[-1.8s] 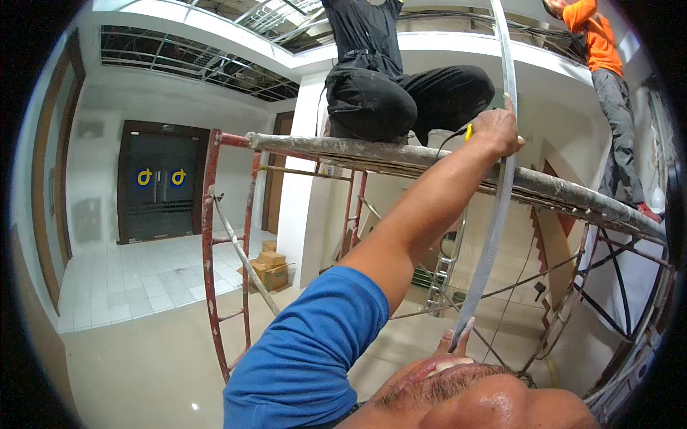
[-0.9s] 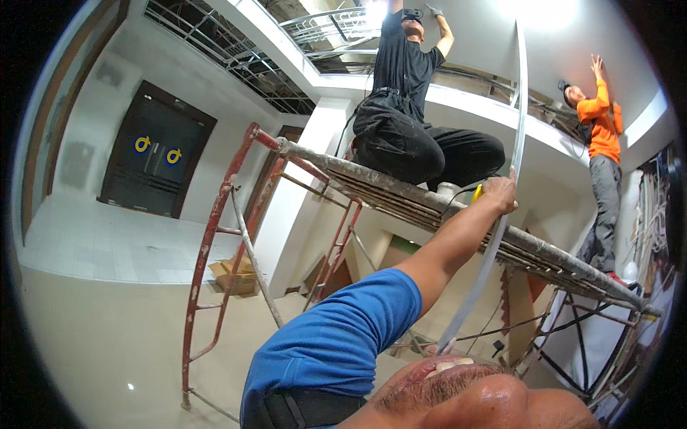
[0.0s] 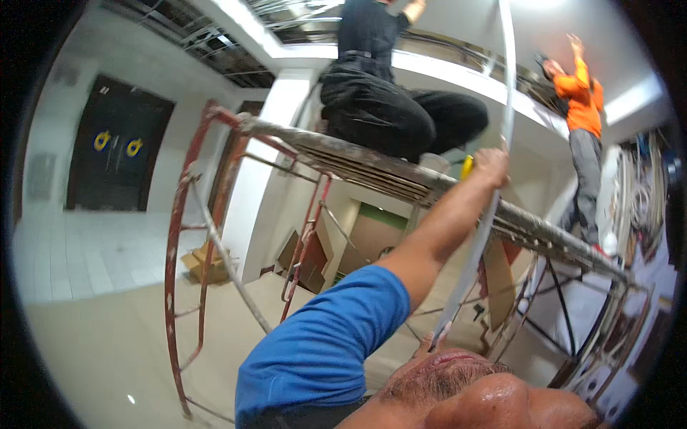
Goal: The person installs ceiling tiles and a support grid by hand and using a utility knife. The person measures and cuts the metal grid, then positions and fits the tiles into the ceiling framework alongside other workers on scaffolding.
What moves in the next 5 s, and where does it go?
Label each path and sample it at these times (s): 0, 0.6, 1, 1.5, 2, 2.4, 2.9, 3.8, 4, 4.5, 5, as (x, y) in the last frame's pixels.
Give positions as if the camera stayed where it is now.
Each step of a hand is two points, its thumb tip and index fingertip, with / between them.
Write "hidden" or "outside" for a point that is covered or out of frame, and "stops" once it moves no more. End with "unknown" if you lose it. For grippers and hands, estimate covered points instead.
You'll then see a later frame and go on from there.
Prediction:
long silver metal channel: (502, 161) (485, 193) (485, 204) (498, 155) (506, 129) (498, 129) (499, 130) (504, 138) (507, 139) (502, 140) (502, 125)
yellow tape measure: (467, 167) (454, 163) (454, 161) (276, 179) (233, 132) (210, 106) (201, 100) (203, 112) (204, 112) (202, 115) (210, 116)
left hand: (502, 180)/(494, 148) (497, 179)/(492, 139) (508, 183)/(494, 147) (345, 225)/(350, 175) (249, 108)/(250, 86) (251, 88)/(249, 63) (238, 84)/(237, 62) (235, 106)/(231, 97) (234, 108)/(231, 98) (235, 104)/(230, 99) (237, 105)/(236, 99)
right hand: (427, 332)/(446, 321) (411, 334)/(436, 324) (412, 336)/(431, 325) (433, 330)/(451, 320) (448, 335)/(468, 325) (439, 331)/(460, 322) (437, 328)/(456, 319) (441, 330)/(458, 321) (442, 331)/(460, 322) (436, 328)/(454, 318) (443, 324)/(461, 315)

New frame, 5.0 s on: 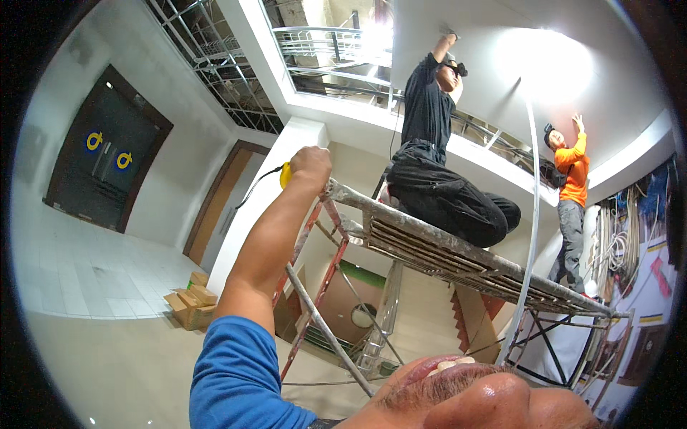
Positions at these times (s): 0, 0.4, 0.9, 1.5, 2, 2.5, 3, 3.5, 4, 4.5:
long silver metal channel: (536, 214) (537, 212) (537, 215) (538, 224) (539, 260) (537, 235) (536, 231) (537, 229) (539, 232) (540, 234)
yellow tape measure: (286, 175) (288, 176) (284, 174) (235, 135) (193, 101) (268, 137) (280, 161) stops
left hand: (322, 170)/(318, 163) (323, 171)/(322, 165) (323, 174)/(318, 159) (385, 83)/(396, 52) (232, 83)/(260, 63) (327, 142)/(329, 118) (330, 175)/(319, 162) stops

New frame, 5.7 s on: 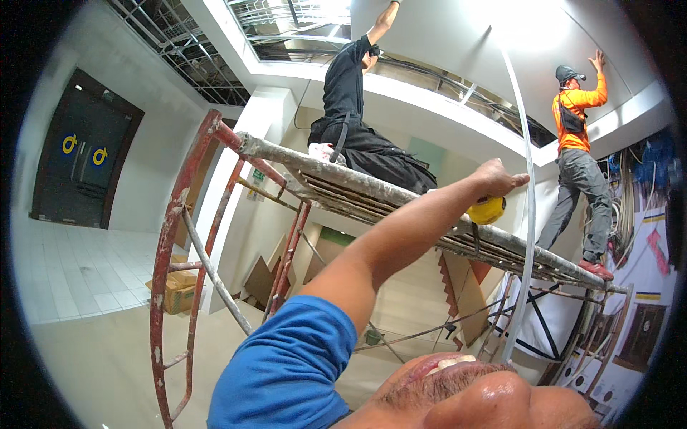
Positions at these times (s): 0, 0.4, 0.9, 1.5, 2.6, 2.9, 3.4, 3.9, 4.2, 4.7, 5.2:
long silver metal channel: (531, 191) (538, 190) (545, 193) (546, 192) (528, 184) (524, 173) (519, 161) (523, 201) (526, 199) (529, 192) (535, 194)
yellow tape measure: (485, 208) (522, 233) (545, 244) (548, 250) (469, 221) (428, 188) (279, 125) (189, 164) (192, 186) (189, 194) (194, 198)
left hand: (530, 182)/(498, 174) (552, 215)/(534, 207) (582, 221)/(549, 200) (582, 232)/(558, 196) (516, 190)/(493, 160) (477, 145)/(455, 124) (321, 82)/(299, 64) (226, 135)/(206, 106) (224, 154)/(205, 127) (219, 162)/(201, 131) (216, 160)/(205, 135)
right hand: (491, 379)/(498, 373) (498, 378)/(505, 369) (505, 383)/(502, 383) (505, 384)/(504, 380) (481, 379)/(473, 388) (478, 375)/(476, 378) (473, 374)/(491, 363) (470, 384)/(488, 370) (475, 385)/(493, 371) (480, 385)/(499, 368) (489, 394)/(505, 378)

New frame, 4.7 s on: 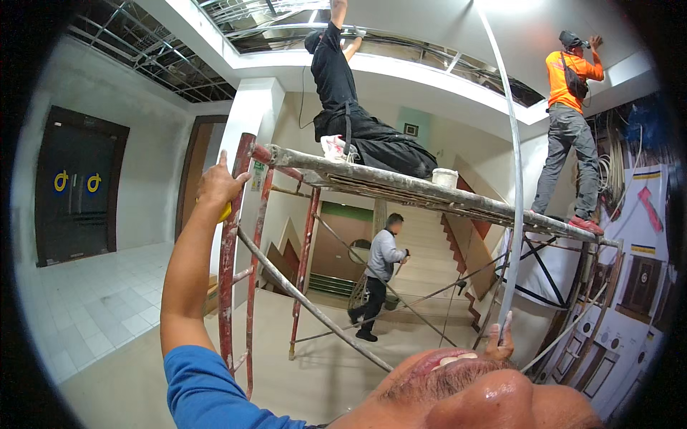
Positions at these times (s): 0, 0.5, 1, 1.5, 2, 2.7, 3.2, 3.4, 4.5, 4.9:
long silver metal channel: (518, 172) (523, 171) (528, 169) (530, 169) (535, 169) (531, 170) (531, 172) (531, 172) (529, 172) (523, 171)
right hand: (496, 326)/(508, 312) (504, 333)/(514, 320) (509, 327)/(519, 313) (512, 329)/(523, 316) (517, 328)/(528, 314) (513, 330)/(524, 316) (512, 329)/(522, 314) (514, 328)/(525, 311) (511, 324)/(520, 310) (506, 321)/(513, 309)

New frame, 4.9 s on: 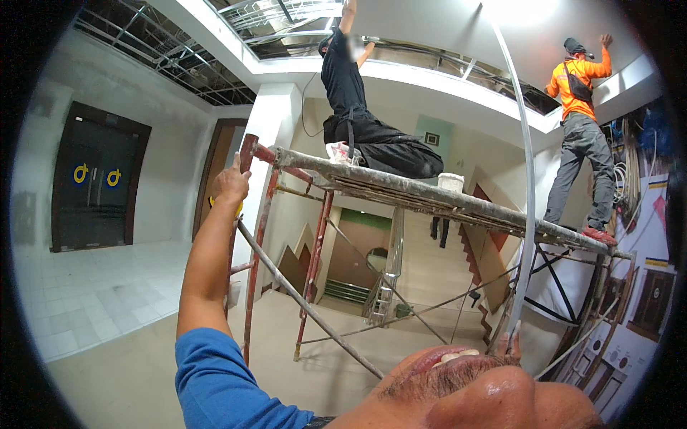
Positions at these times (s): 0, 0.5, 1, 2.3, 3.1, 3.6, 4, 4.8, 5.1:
long silver metal channel: (530, 175) (527, 249) (523, 264) (513, 187) (508, 196) (505, 198) (505, 202) (511, 206) (511, 206)
yellow tape measure: (238, 208) (211, 211) (200, 207) (412, 279) (457, 210) (478, 222) (479, 220) (484, 223) (484, 222)
left hand: (249, 174)/(236, 152) (234, 168)/(222, 150) (223, 165)/(211, 152) (445, 256)/(440, 237) (498, 198)/(478, 177) (511, 212)/(502, 185) (513, 213)/(504, 185) (517, 216)/(502, 196) (517, 216)/(502, 197)
right hand: (506, 334)/(516, 322) (499, 343)/(511, 331) (492, 338)/(504, 328) (481, 328)/(491, 317) (476, 331)/(483, 321) stops

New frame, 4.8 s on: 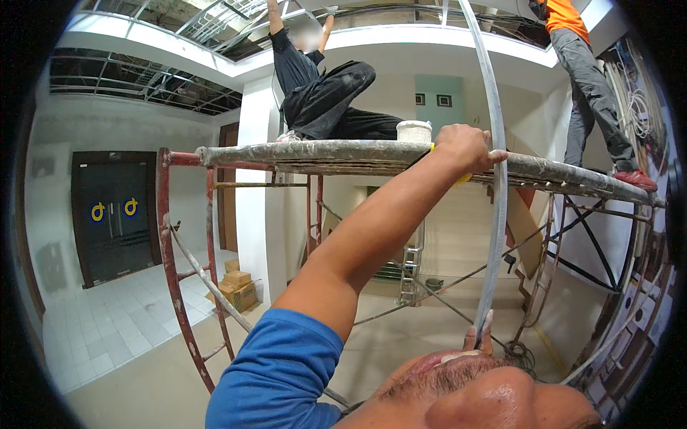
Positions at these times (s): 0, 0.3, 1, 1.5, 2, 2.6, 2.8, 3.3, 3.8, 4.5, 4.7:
yellow tape measure: (462, 178) (463, 177) (461, 176) (461, 174) (473, 165) (468, 156) (471, 152) (469, 148) stops
left hand: (508, 159)/(484, 136) (508, 159)/(484, 138) (507, 159)/(483, 136) (498, 156)/(482, 134) (496, 145)/(484, 138) (495, 136)/(484, 131) stops

